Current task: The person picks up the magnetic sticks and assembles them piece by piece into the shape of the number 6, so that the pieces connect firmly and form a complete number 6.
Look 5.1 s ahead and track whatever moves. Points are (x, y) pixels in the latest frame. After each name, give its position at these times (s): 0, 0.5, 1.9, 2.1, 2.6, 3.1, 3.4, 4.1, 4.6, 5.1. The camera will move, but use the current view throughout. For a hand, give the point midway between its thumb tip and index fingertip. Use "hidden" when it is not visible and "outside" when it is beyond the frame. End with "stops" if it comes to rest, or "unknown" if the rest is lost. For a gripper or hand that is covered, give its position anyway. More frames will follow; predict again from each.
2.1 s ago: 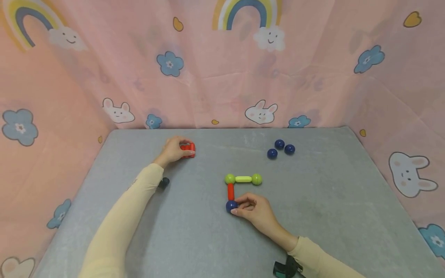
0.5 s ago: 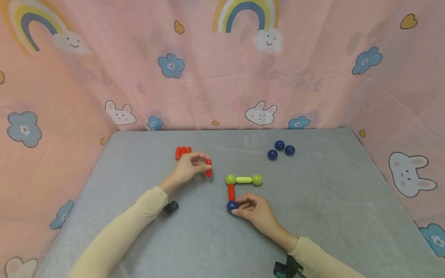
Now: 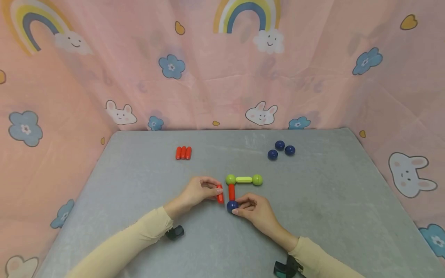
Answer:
red magnetic stick: (220, 194) (224, 218) (229, 223) (231, 223) stops
left hand: (229, 189) (233, 208) (237, 210) (238, 210) (237, 211) (236, 218) stops
right hand: (240, 206) (240, 206) (240, 205) (240, 204) (241, 204) (241, 204) (241, 204) (241, 204) (242, 203) (281, 156)

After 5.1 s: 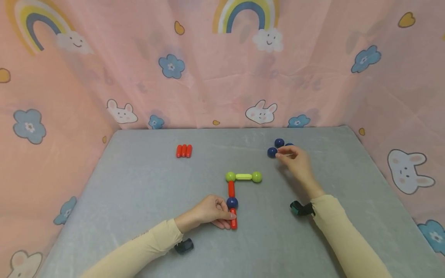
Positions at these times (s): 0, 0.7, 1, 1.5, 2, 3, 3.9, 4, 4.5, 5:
blue magnetic ball: (272, 153) (273, 152) (274, 153) (274, 167) (257, 202) (238, 236) stops
right hand: (280, 154) (279, 151) (280, 151) (280, 166) (263, 202) (244, 235) (245, 235) (245, 235) stops

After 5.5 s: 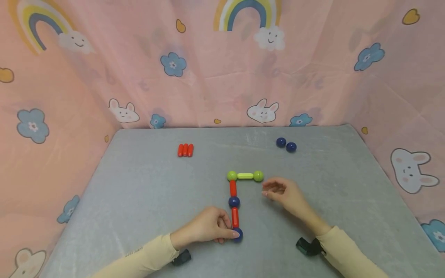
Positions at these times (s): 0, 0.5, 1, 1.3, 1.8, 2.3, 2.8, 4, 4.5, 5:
magnetic stick and ball assembly: (233, 188) (233, 188) (234, 188) (232, 186) (231, 174) (230, 164) (229, 162) stops
red magnetic stick: (235, 218) (235, 218) (236, 218) (235, 214) (232, 200) (231, 187) stops
blue magnetic ball: (236, 235) (237, 235) (236, 235) (235, 230) (233, 214) (231, 200) stops
left hand: (239, 232) (241, 236) (242, 237) (241, 232) (237, 216) (236, 202) stops
right hand: (267, 189) (265, 174) (263, 175) (263, 172) (261, 162) (260, 153) (259, 151) (215, 141) (199, 149) (202, 152)

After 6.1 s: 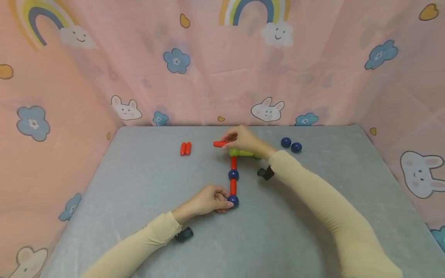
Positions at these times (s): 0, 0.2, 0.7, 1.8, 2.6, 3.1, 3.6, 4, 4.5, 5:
red magnetic stick: (220, 144) (231, 150) (247, 166) (248, 175) stops
right hand: (228, 145) (238, 151) (252, 167) (254, 175) (253, 176) (253, 175) (255, 172) (246, 155) (220, 143) (203, 145)

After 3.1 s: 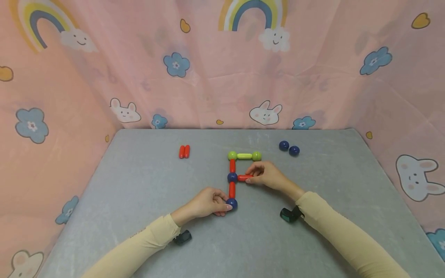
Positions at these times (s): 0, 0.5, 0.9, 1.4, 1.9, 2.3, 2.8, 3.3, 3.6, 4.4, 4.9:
red magnetic stick: (187, 151) (187, 151) (187, 151) (187, 151) (187, 151) (191, 154) (192, 156) (194, 154) (200, 152) (241, 163) (255, 186)
right hand: (252, 178) (253, 174) (244, 157) (218, 145) (202, 147) (201, 153) (202, 155) (205, 153) (211, 152) (250, 165) (264, 187)

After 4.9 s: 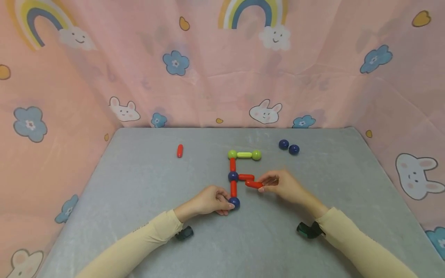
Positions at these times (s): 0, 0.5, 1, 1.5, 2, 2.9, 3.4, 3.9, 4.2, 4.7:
red magnetic stick: (254, 185) (254, 198) (251, 202) stops
right hand: (264, 186) (264, 199) (261, 203) (260, 204) (260, 203) (258, 177) stops

